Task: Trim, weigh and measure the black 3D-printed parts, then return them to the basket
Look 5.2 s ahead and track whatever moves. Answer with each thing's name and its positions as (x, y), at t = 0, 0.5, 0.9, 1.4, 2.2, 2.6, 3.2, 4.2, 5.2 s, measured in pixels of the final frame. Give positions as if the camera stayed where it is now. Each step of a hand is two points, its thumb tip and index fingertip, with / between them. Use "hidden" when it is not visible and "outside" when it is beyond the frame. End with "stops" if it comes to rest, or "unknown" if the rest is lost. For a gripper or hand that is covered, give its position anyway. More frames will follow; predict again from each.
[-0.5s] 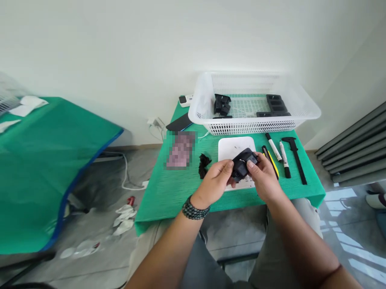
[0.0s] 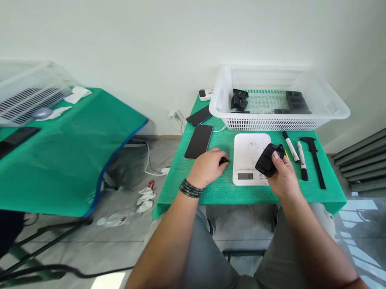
black 3D-printed housing: (269, 160) (267, 160) (257, 168) (253, 177) (259, 170) (260, 171) (261, 170) (259, 173) (259, 180)
small crumpled black strip: (224, 161) (211, 149) (239, 174) (246, 161) (221, 150) (225, 155) (220, 152) hidden (252, 164)
left hand: (227, 162)/(227, 161) (214, 148)/(214, 152) (249, 169)/(249, 170) (245, 159)/(252, 163) (217, 145)/(217, 155) (225, 153)/(222, 165) (219, 149)/(217, 160) (247, 165)/(244, 178) (250, 163)/(246, 177)
right hand: (273, 151)/(270, 148) (271, 151)/(267, 149) (267, 151)/(254, 153) (261, 158)/(250, 165) (268, 150)/(259, 152) (270, 150)/(260, 153) (270, 150)/(260, 152) (267, 154)/(257, 160) (269, 160)/(254, 168)

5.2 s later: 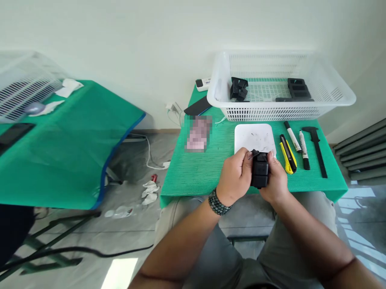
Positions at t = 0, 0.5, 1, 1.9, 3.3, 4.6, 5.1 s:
black 3D-printed housing: (260, 169) (260, 175) (262, 173) (268, 170) (262, 177) (278, 158) (295, 148)
small crumpled black strip: (253, 153) (253, 155) (252, 154) (262, 161) (253, 162) (267, 164) (292, 193)
left hand: (251, 152)/(247, 167) (251, 157)/(246, 174) (253, 160)/(252, 174) (260, 166)/(257, 182) (258, 165)/(247, 180) (267, 170)/(262, 183) (285, 198)/(272, 210)
right hand: (270, 149)/(255, 158) (269, 153)/(261, 169) (272, 149)/(266, 166) (284, 147)/(270, 162) (248, 175)/(257, 179) (297, 140)/(282, 143) (316, 139)/(301, 140)

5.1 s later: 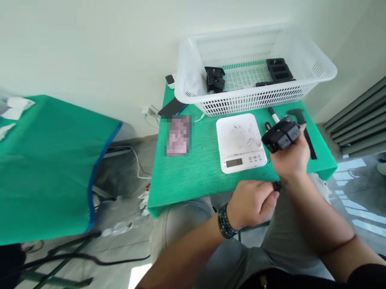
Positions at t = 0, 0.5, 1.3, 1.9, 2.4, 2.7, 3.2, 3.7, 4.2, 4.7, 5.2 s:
black 3D-printed housing: (281, 135) (270, 128) (216, 137) (229, 150) (232, 157) (234, 163) (248, 173) (225, 143) (218, 142) (220, 144) (221, 145)
small crumpled black strip: (277, 186) (199, 136) stops
white marker with black cap: hidden hidden (291, 133) (281, 151) (297, 147) (290, 153) (306, 149) (274, 180) (286, 158) (283, 151) (279, 144)
left hand: (275, 189)/(264, 202) (203, 138)/(201, 132) (225, 143)/(209, 124) (232, 154)/(223, 135) (226, 160)/(222, 147) (235, 160)/(232, 154) (242, 169)/(243, 158) (214, 146)/(206, 150) (201, 142)/(197, 144) (206, 144)/(199, 147) (208, 148)/(202, 152)
right hand: (301, 121)/(286, 125) (289, 122)/(275, 123) (287, 134)/(286, 113) (250, 149)/(246, 146) (272, 135)/(267, 137) (259, 145)/(257, 152) (287, 131)/(280, 127) (243, 164)/(236, 164) (260, 147)/(254, 153) (263, 142)/(257, 149) (262, 136)/(258, 144)

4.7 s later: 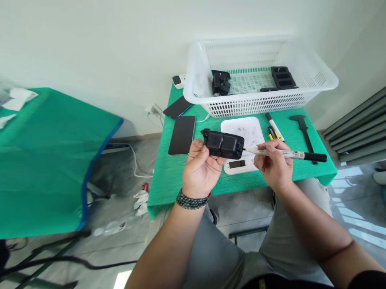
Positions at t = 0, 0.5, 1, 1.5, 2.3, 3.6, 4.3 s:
black 3D-printed housing: (224, 145) (226, 146) (208, 162) (229, 151) hidden (269, 90) hidden
white marker with black cap: (286, 154) (283, 147) (303, 142) (298, 142) (292, 141) stops
left hand: (211, 144)/(204, 147) (213, 148)/(206, 152) (186, 164)/(183, 160) (225, 152)/(223, 140) (263, 184)/(277, 168) (236, 185)/(241, 188) (242, 187)/(246, 190)
right hand: (267, 144)/(261, 151) (267, 139)/(261, 147) (279, 126)/(276, 126) (284, 132)/(277, 125) (251, 184)/(249, 177) (271, 87)/(265, 82) unknown

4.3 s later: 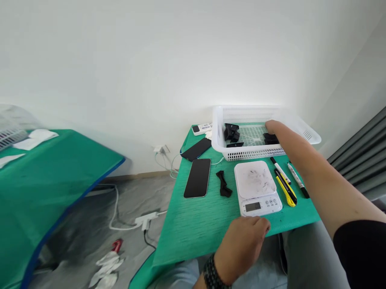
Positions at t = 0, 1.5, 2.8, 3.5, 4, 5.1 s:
black 3D-printed housing: (232, 134) (235, 135) (250, 196) (250, 194) (261, 181) (258, 194)
left hand: (261, 232)/(265, 235) (264, 232)/(265, 234) (228, 192)/(227, 204) (265, 207)/(249, 174) (248, 186)/(246, 173) (245, 192)/(247, 183)

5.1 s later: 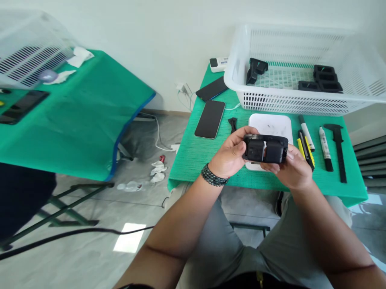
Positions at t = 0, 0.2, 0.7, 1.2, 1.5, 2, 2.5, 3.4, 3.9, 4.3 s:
left hand: (248, 143)/(256, 135) (245, 140)/(260, 133) (253, 144)/(265, 133) (250, 133)/(264, 129) (246, 133)/(261, 134) (253, 154)/(266, 157) (247, 155)/(262, 159) (257, 166)/(259, 150) (252, 148)/(258, 149) (249, 149)/(260, 156)
right hand: (286, 152)/(274, 161) (285, 152)/(273, 160) (291, 148)/(278, 154) (290, 155)/(268, 154) (287, 149)/(273, 150) (292, 151)/(279, 155) (288, 163)/(276, 163) (283, 169)/(278, 157) (276, 167)/(269, 160) (291, 155)/(273, 166)

